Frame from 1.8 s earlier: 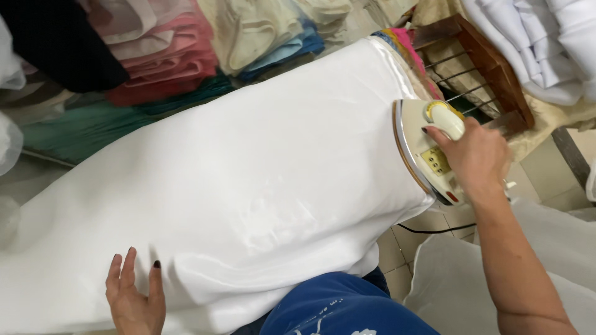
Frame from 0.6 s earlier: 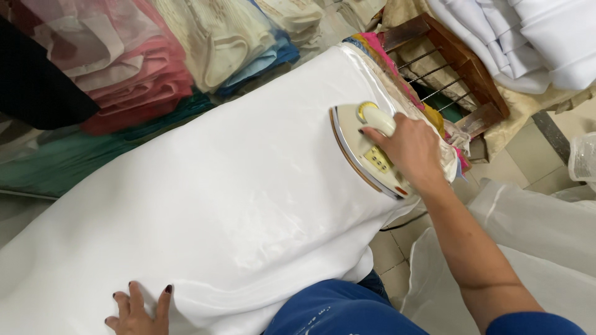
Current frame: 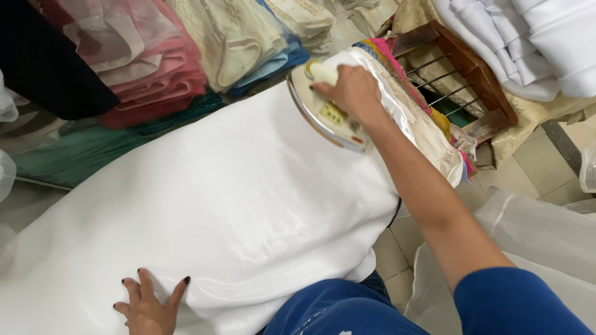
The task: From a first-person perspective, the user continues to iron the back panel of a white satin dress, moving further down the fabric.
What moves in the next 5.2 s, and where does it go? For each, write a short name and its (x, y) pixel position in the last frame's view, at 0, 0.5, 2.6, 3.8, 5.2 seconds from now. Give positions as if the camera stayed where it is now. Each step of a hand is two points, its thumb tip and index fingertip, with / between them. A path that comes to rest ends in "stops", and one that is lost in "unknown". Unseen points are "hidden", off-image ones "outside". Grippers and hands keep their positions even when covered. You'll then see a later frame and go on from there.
cream electric iron: (330, 105) (326, 121) (372, 126) (360, 136) (321, 125)
right hand: (315, 91)/(339, 97) (310, 106)/(340, 111) (355, 108)/(386, 116) (342, 124)/(374, 130) (305, 118)/(333, 117)

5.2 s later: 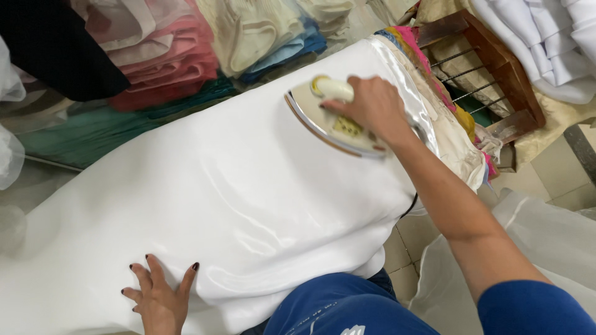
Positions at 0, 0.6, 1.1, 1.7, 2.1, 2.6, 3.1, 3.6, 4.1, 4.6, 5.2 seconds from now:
cream electric iron: (340, 117) (258, 138) (325, 212) (327, 128) (308, 187) (285, 130) (184, 184) (244, 247) (442, 163) (362, 103) (450, 170)
left hand: (194, 272)/(148, 262) (193, 271)/(150, 261) (195, 272)/(152, 262) (195, 272)/(152, 263) (196, 273)/(153, 263) (197, 271)/(153, 261) (164, 300)/(128, 291) (124, 322)/(105, 313) (198, 272)/(172, 255) (197, 275)/(167, 254) (217, 238)/(210, 215)
right hand: (324, 109)/(353, 109) (233, 147)/(254, 123) (314, 239)/(332, 211) (308, 127)/(346, 119) (299, 212)/(316, 185) (264, 136)/(293, 117) (151, 204)/(170, 172) (223, 290)/(240, 250) (433, 146)/(468, 161) (343, 89)/(376, 91) (437, 154)/(464, 153)

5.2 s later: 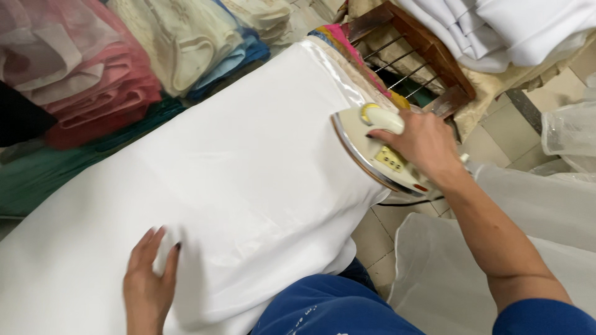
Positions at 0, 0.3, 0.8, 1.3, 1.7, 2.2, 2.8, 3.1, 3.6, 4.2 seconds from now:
cream electric iron: (386, 150) (429, 165) (450, 171) (382, 136) (320, 83) (332, 129) (289, 90) (296, 125) (316, 185) (280, 103)
white satin dress: (200, 207) (200, 207) (199, 204) (192, 216) (188, 221) (189, 220) (187, 225) (182, 224) (205, 225) (203, 226)
left hand: (175, 257)/(164, 236) (283, 181)/(286, 168) (345, 143)/(354, 129) (279, 166)/(280, 161) (270, 177)/(271, 171) (263, 171)/(254, 161) (251, 167)/(237, 151) (229, 163)/(210, 151) (178, 152)/(155, 138) (191, 177)/(173, 158)
right hand: (369, 137)/(396, 132) (411, 150)/(452, 158) (435, 159)/(473, 160) (366, 131)/(394, 118) (299, 71)/(326, 62) (313, 123)/(343, 115) (264, 75)/(297, 76) (278, 119)/(303, 110) (300, 197)/(326, 179) (254, 91)/(283, 94)

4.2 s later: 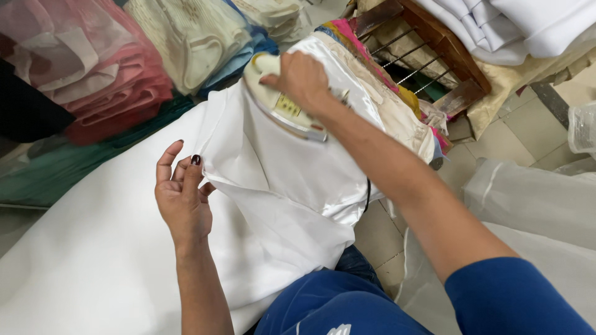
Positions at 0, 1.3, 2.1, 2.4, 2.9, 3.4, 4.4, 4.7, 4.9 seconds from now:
cream electric iron: (287, 98) (317, 74) (291, 93) (355, 161) (358, 129) (347, 128) (339, 79) (403, 62) (426, 54)
white satin dress: (214, 219) (187, 216) (217, 215) (221, 215) (228, 216) (228, 218) (194, 216) (198, 209) (200, 208)
left hand: (197, 169)/(181, 150) (230, 172)/(217, 154) (207, 163)/(191, 145) (202, 167)/(188, 154) (218, 170)/(206, 154) (222, 174)/(210, 154) (236, 176)/(226, 157) (324, 125)/(320, 110) (376, 113)/(378, 98)
right hand: (261, 86)/(289, 89) (292, 59)/(325, 59) (265, 86)/(296, 79) (335, 164)/(364, 153) (345, 124)/(374, 118) (329, 120)/(359, 123) (323, 63)/(347, 73) (387, 35)/(425, 46) (407, 24)/(451, 28)

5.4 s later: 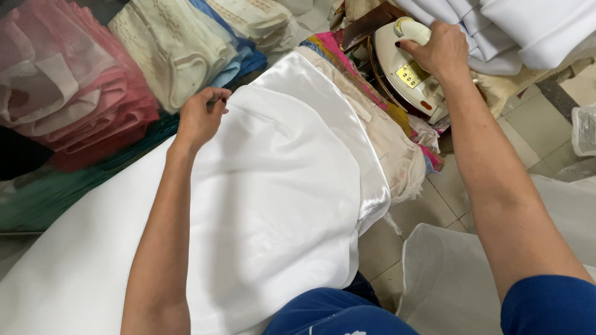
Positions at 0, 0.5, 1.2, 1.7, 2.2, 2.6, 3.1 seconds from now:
white satin dress: (200, 233) (219, 227) (240, 217) (246, 218) (209, 224) stops
left hand: (220, 106)/(229, 103) (260, 95)/(258, 83) (277, 50)/(275, 50) (290, 84)/(289, 66) (246, 214)/(235, 187) (188, 290)/(164, 271) (185, 287)/(158, 275)
right hand: (394, 44)/(433, 43) (361, 245)/(370, 247) (415, 264)/(423, 262) (420, 242)/(423, 247) (327, 148)/(330, 128) (411, 48)/(444, 31) (395, 49)/(436, 18)

